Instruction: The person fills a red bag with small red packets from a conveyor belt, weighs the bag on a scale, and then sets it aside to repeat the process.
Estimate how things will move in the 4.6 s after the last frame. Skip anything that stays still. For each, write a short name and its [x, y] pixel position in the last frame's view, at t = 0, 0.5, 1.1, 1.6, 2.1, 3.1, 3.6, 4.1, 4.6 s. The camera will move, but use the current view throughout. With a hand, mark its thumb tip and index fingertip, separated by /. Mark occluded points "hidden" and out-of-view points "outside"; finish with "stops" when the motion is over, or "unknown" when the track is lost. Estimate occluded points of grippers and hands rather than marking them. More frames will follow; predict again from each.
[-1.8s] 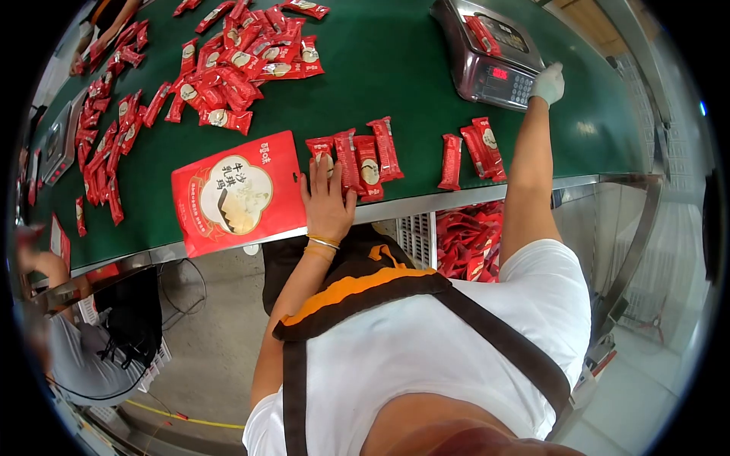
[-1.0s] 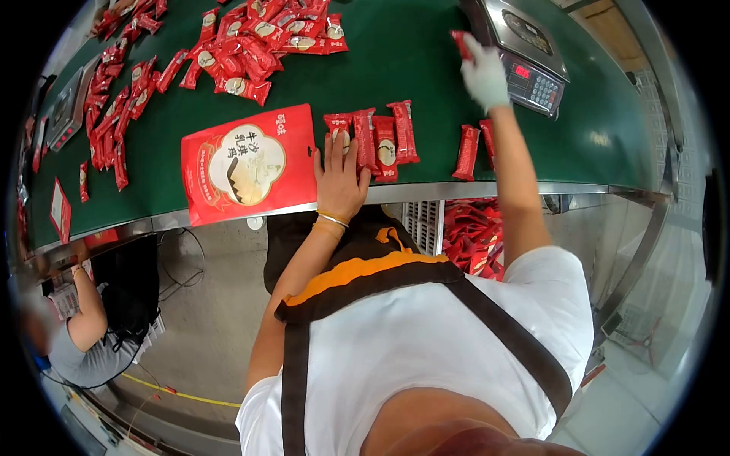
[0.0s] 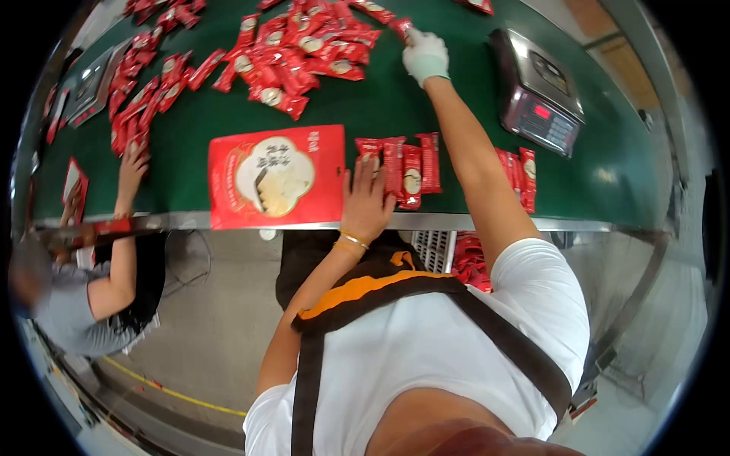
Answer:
small red packet: [502, 147] [504, 176] stops
small red packet: [403, 30] [533, 75] [533, 75] [445, 149] [446, 152] [449, 159] stops
small red packet: hidden hidden hidden hidden [331, 71] [535, 75] [535, 75] [475, 100] [439, 145]
right hand: [413, 43]/[413, 35] [586, 91]/[584, 85] [568, 74]/[576, 73] [441, 160]/[448, 142] [335, 83]/[337, 64] [574, 85]/[572, 81] [597, 94]/[596, 92] [482, 112]/[488, 94] [434, 158]/[442, 140]

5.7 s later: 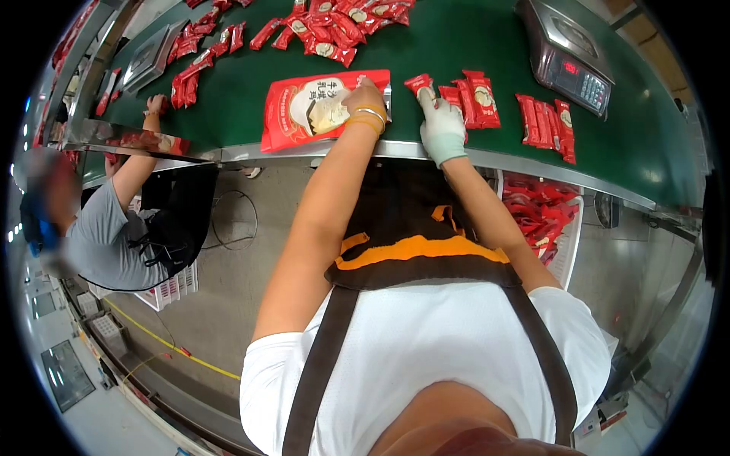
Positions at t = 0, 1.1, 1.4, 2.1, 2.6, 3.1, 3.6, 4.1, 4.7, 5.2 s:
large red snack bag: [325, 109] [329, 108] [323, 112] [321, 112] [323, 112] [323, 113] [309, 115] [332, 133] [329, 114] [327, 117]
small red packet: [482, 98] [482, 98] [482, 98] [487, 97] [548, 25] [483, 20] [376, 108] hidden hidden hidden
small red packet: [468, 100] [505, 63] [555, 28] [561, 27] [561, 27] [493, 15] [372, 98] hidden hidden hidden
small red packet: [423, 93] [412, 108] stops
left hand: [375, 94]/[361, 84] [380, 108]/[359, 92] [381, 112]/[365, 94] [381, 112]/[365, 96] [382, 111]/[365, 95] [376, 110]/[361, 108] [347, 100]/[346, 110] [355, 78]/[351, 80] [332, 76]/[332, 75] [339, 92]/[328, 66]
right hand: [429, 118]/[421, 89] [527, 64]/[526, 61] [569, 29]/[571, 25] [493, 110]/[501, 100] [543, 35]/[549, 26] [491, 31]/[499, 14] [398, 118]/[381, 98] [356, 127]/[349, 121] [366, 124]/[361, 119] [363, 125]/[359, 123]

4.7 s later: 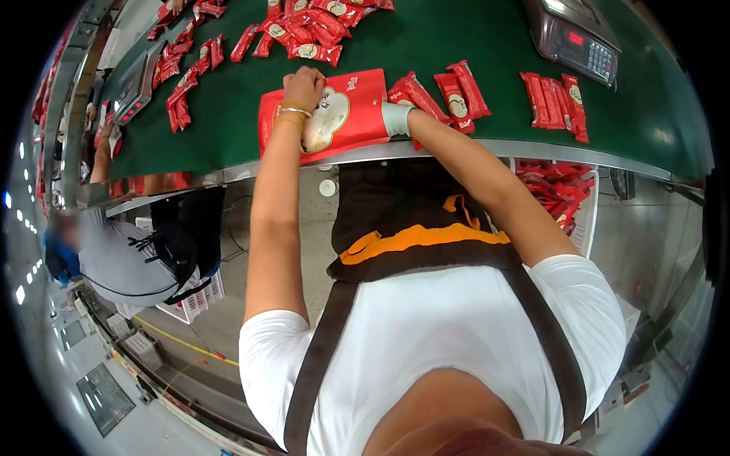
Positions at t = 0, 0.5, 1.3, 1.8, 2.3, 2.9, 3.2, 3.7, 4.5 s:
small red packet: [550, 101] [550, 101] [550, 101] [550, 101] [550, 101] [548, 94] [553, 91] [412, 104] hidden
small red packet: [535, 99] [535, 99] [535, 99] [535, 99] [535, 99] [533, 89] [545, 92] [410, 114] hidden
small red packet: [401, 100] [401, 100] [401, 117] [412, 110] hidden hidden hidden hidden hidden
small red packet: [424, 98] [424, 98] [411, 110] [427, 104] hidden hidden hidden hidden hidden
left hand: [320, 78]/[320, 77] [329, 97]/[313, 71] [326, 96]/[310, 73] [324, 96]/[309, 74] [328, 95]/[309, 71] [334, 94]/[325, 73] [331, 93]/[322, 74] [329, 93]/[317, 71] [334, 100]/[322, 74]
right hand: [363, 124]/[358, 120] [361, 126]/[357, 123] [415, 131]/[413, 103] [428, 124]/[433, 93] [382, 116]/[377, 100] [528, 103]/[538, 86] [547, 106]/[555, 86] [437, 121]/[421, 100] [379, 104]/[375, 103]

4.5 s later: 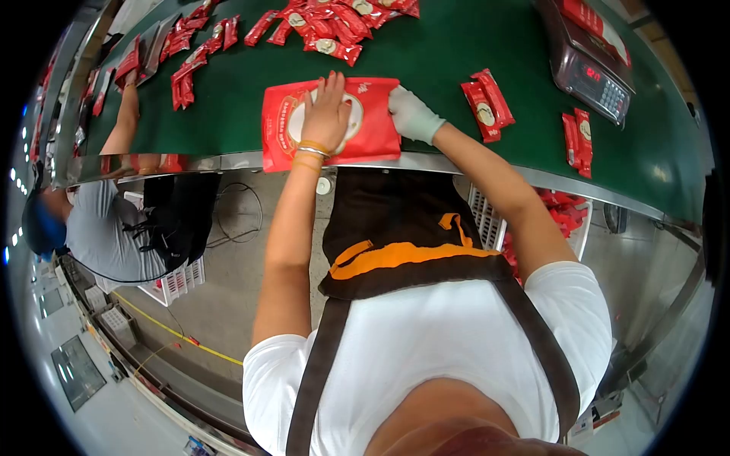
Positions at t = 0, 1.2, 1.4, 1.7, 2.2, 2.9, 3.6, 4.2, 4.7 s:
large red snack bag: [332, 123] [333, 123] [331, 123] [331, 120] [355, 110] [599, 51] [608, 62] [605, 48] [439, 152]
left hand: [348, 101]/[339, 72] [352, 96]/[344, 71] [356, 98]/[346, 72] [357, 95]/[344, 70] [383, 62]/[377, 58] [410, 132]/[400, 113] [410, 133]/[401, 117] [410, 132]/[399, 114] [367, 182]/[356, 135]
right hand: [392, 111]/[388, 110] [374, 108]/[370, 104] [372, 123]/[368, 118] [342, 120]/[336, 115] [407, 101]/[399, 92] [619, 77]/[612, 67] [613, 159]/[608, 157] [595, 36]/[601, 41] [554, 152]/[533, 133]

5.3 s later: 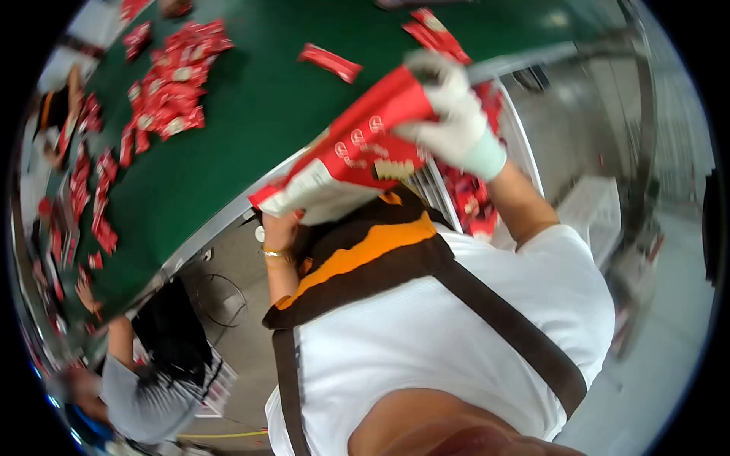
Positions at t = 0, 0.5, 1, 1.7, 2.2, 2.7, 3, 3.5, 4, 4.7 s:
large red snack bag: [348, 148] [546, 123] hidden hidden hidden hidden hidden hidden hidden hidden
small red packet: [331, 62] [331, 62] [331, 62] [361, 19] [387, 24] stops
small red packet: hidden hidden hidden [207, 74] [208, 62] [267, 28] [245, 64] stops
small red packet: hidden hidden hidden [177, 83] [175, 75] [225, 58] [211, 75] stops
left hand: [303, 210]/[286, 177] [393, 94]/[388, 76] [265, 156]/[261, 147] [228, 173]/[200, 166] [231, 57]/[195, 43] [292, 34]/[283, 15] [215, 68]/[202, 52] [200, 164]/[187, 158] [206, 196]/[189, 196] [264, 159]/[230, 142]
right hand: [398, 130]/[400, 102] [567, 128]/[572, 122] [488, 88]/[491, 80] [353, 32]/[350, 13] [359, 60]/[362, 39] [357, 59]/[360, 41] [359, 59]/[362, 41] [358, 58]/[362, 42] [358, 56]/[363, 41] [376, 161]/[374, 164]

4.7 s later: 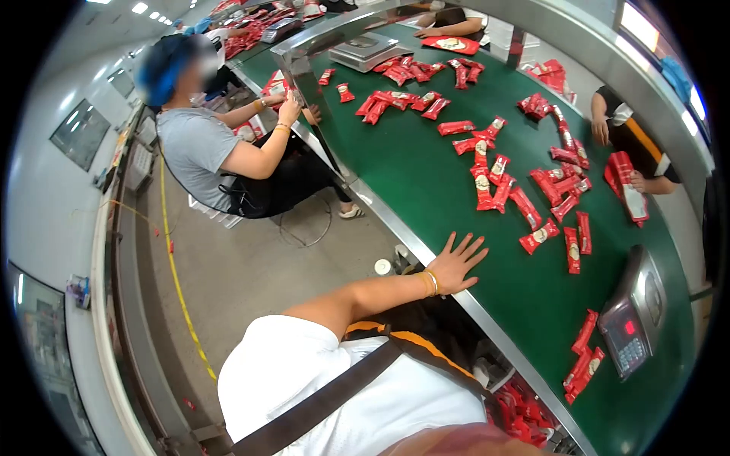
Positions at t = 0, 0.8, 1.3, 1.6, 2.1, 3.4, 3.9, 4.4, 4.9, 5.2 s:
bunch of three red packets: [494, 186] [494, 186] [494, 186] [494, 186] [494, 186] [494, 186] [494, 198] [527, 274] [530, 280] [535, 284]
right hand: [473, 360]/[468, 359] [467, 371]/[465, 371] [464, 365]/[462, 365] [465, 363]/[463, 363] [467, 359]/[465, 359] [479, 205]/[501, 186] [486, 214]/[495, 196] [521, 293]/[534, 277] [535, 291]/[549, 285] [546, 298]/[560, 292]

